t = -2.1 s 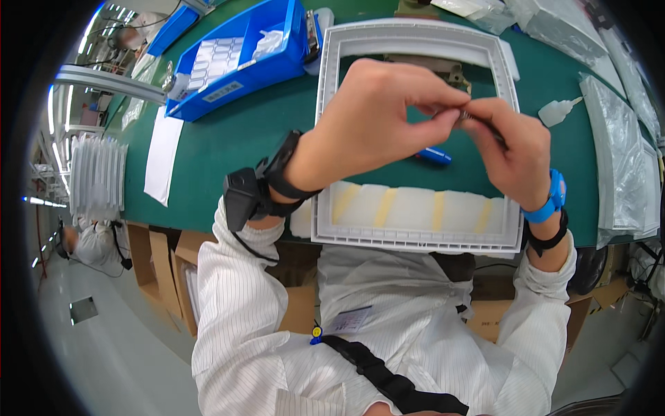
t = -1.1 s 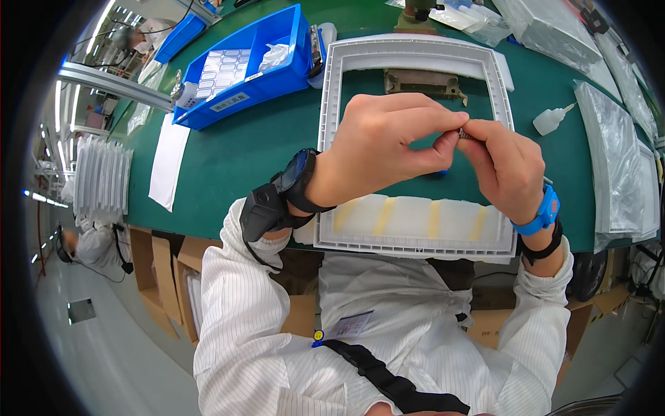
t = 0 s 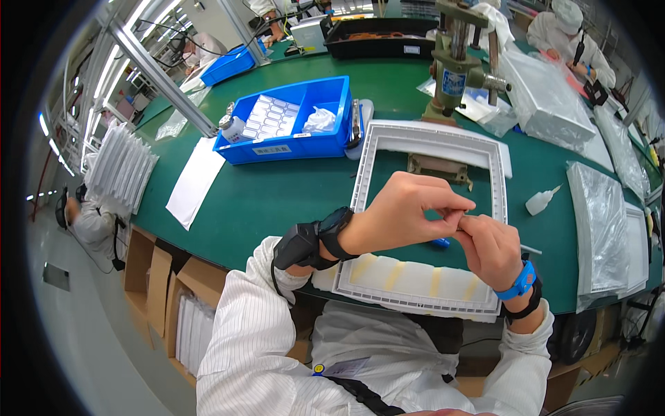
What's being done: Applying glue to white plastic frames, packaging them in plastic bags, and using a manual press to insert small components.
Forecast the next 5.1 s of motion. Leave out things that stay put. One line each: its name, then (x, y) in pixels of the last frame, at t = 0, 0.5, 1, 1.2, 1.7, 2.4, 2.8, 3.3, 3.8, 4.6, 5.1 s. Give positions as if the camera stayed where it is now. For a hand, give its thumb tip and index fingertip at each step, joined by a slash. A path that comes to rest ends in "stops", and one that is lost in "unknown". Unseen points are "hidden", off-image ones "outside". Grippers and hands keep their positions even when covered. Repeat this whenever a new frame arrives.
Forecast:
blue tester pen: (439, 242) (439, 242) (439, 242) (439, 242) (439, 242) (439, 242) (439, 242) (439, 242) (439, 242) (452, 174) (432, 184)
thin silver rod of stacked magnets: (501, 234) (500, 233) (470, 204) (473, 206) (475, 204) (473, 203) (472, 202) (507, 224) (540, 267) (513, 274) (513, 274)
left hand: (454, 213)/(468, 203) (450, 216)/(456, 205) (350, 193)/(351, 189) (345, 187)/(349, 182) (351, 189)/(353, 184) (352, 190)/(353, 186) (354, 184)/(354, 181) (360, 189)/(358, 192) (352, 174)/(363, 182) (358, 182)/(367, 192) (361, 189)/(365, 201)
right hand: (455, 229)/(462, 223) (457, 226)/(460, 217) (472, 204)/(471, 195) (472, 205)/(472, 195) (472, 204)/(472, 194) (472, 203)/(472, 194) (473, 202)/(472, 192) (507, 228)/(502, 220) (536, 276)/(532, 273) (485, 187)/(485, 165) (459, 161)/(449, 165)

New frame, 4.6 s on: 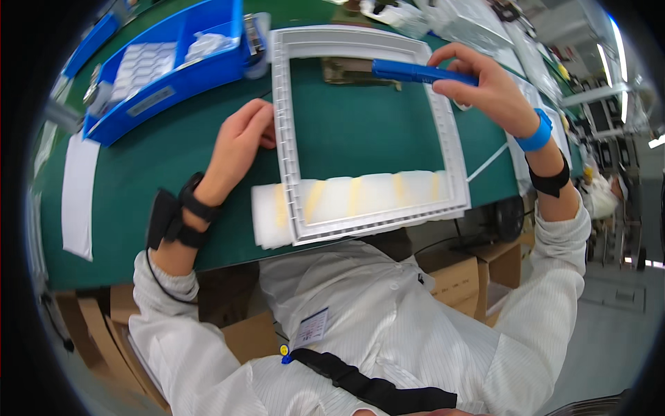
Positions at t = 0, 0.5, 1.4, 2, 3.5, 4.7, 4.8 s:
blue tester pen: (424, 74) (398, 87) (368, 75) (338, 111) (399, 86) (404, 121) (405, 121)
left hand: (270, 108)/(281, 118) (275, 116)/(282, 129) (286, 114)/(286, 123) (287, 113)/(290, 121) (279, 112)/(283, 120) (277, 115)/(282, 123) unknown
right hand: (440, 89)/(432, 67) (407, 62)/(388, 68) (365, 56)/(360, 66) (332, 115)/(326, 118) (397, 96)/(385, 79) (432, 114)/(416, 117) (432, 114)/(417, 116)

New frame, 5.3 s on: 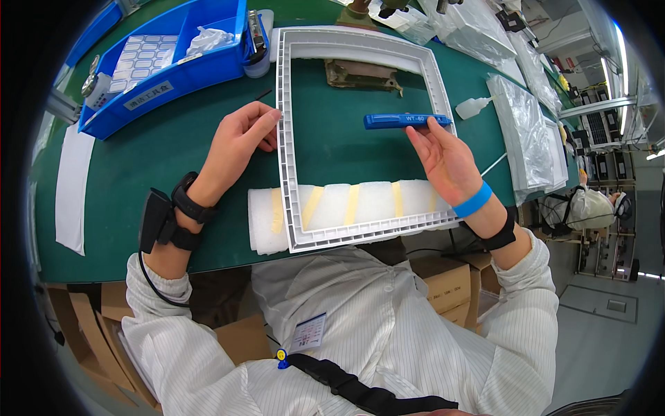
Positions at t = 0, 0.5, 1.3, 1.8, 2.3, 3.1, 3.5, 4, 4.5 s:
blue tester pen: (406, 121) (408, 119) (358, 128) (368, 109) stops
small black stick: (264, 95) (264, 95) (264, 95) (260, 92) (297, 61) (355, 24) (358, 26) (360, 25) (362, 28)
cloth-wrapped press lever: hidden hidden hidden outside outside outside outside outside (498, 8)
right hand: (436, 117)/(423, 121) (436, 118)/(424, 120) (379, 128)/(371, 111) unknown

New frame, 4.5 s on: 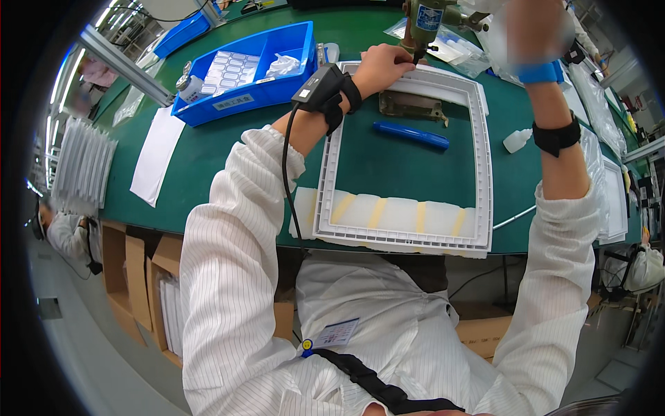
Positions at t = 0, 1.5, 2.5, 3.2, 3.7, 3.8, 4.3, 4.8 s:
cloth-wrapped press lever: (504, 26) (489, 68) (471, 77) (482, 52) (502, 48) (501, 51) (506, 54) (480, 77)
right hand: outside (516, 83)/(504, 71) (497, 81)/(466, 69) (503, 31)/(482, 34) (516, 23)/(494, 24) (517, 24)/(494, 24) (519, 27)/(497, 27) (497, 88)/(483, 90)

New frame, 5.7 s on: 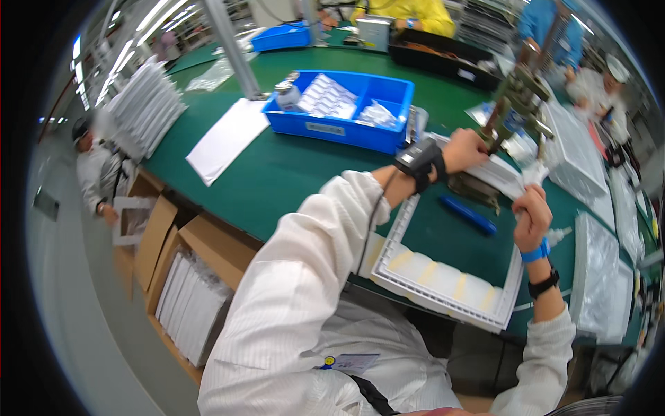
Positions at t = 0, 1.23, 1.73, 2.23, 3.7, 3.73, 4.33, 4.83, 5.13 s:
white plastic frame: (457, 231) (457, 231) (457, 231) (457, 231) (454, 273) (454, 271) (468, 216) stops
small black stick: hidden hidden hidden (493, 149) (437, 169) (432, 172) (409, 183) (451, 160) (484, 151)
cloth-wrapped press lever: (534, 179) (533, 181) (536, 180) (571, 71) (552, 82) stops
left hand: (485, 158)/(483, 151) (487, 156)/(484, 150) (491, 158)/(486, 150) (488, 158)/(486, 150) (438, 172)/(435, 169) (432, 174)/(429, 171) (410, 186)/(407, 183) (453, 166)/(451, 160) (483, 154)/(480, 148)
right hand: (524, 205)/(519, 208) (507, 203)/(505, 206) (516, 205)/(513, 209) (577, 51)/(565, 43) (540, 271)/(542, 275) (540, 264)/(542, 268) (508, 171)/(506, 163) (563, 117)/(563, 114) (551, 46)/(551, 47)

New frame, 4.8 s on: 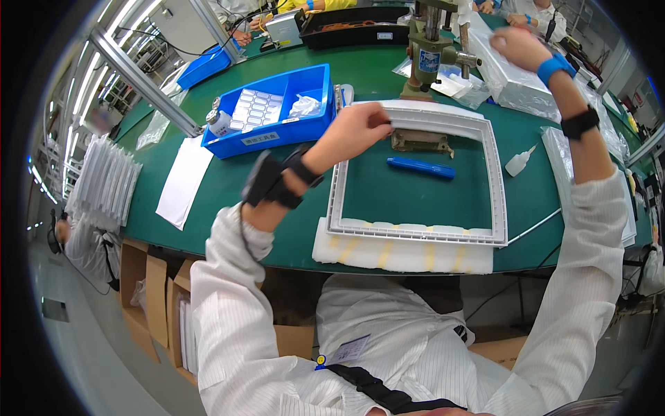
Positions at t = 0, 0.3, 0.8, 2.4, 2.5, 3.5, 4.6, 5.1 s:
small black stick: (389, 123) (422, 102) (411, 106) (423, 101) stops
cloth-wrapped press lever: (464, 12) (468, 11) (455, 14) (503, 65) (504, 66) (472, 111) (497, 68) (484, 101)
left hand: (392, 128)/(389, 122) (422, 106)/(418, 101) (420, 111)/(416, 105) (427, 107)/(420, 100) stops
right hand: (493, 42)/(494, 40) outside outside (512, 45)/(511, 40) (512, 45)/(512, 41) (506, 128)/(501, 122) (522, 51)/(497, 45) (511, 111)/(494, 106)

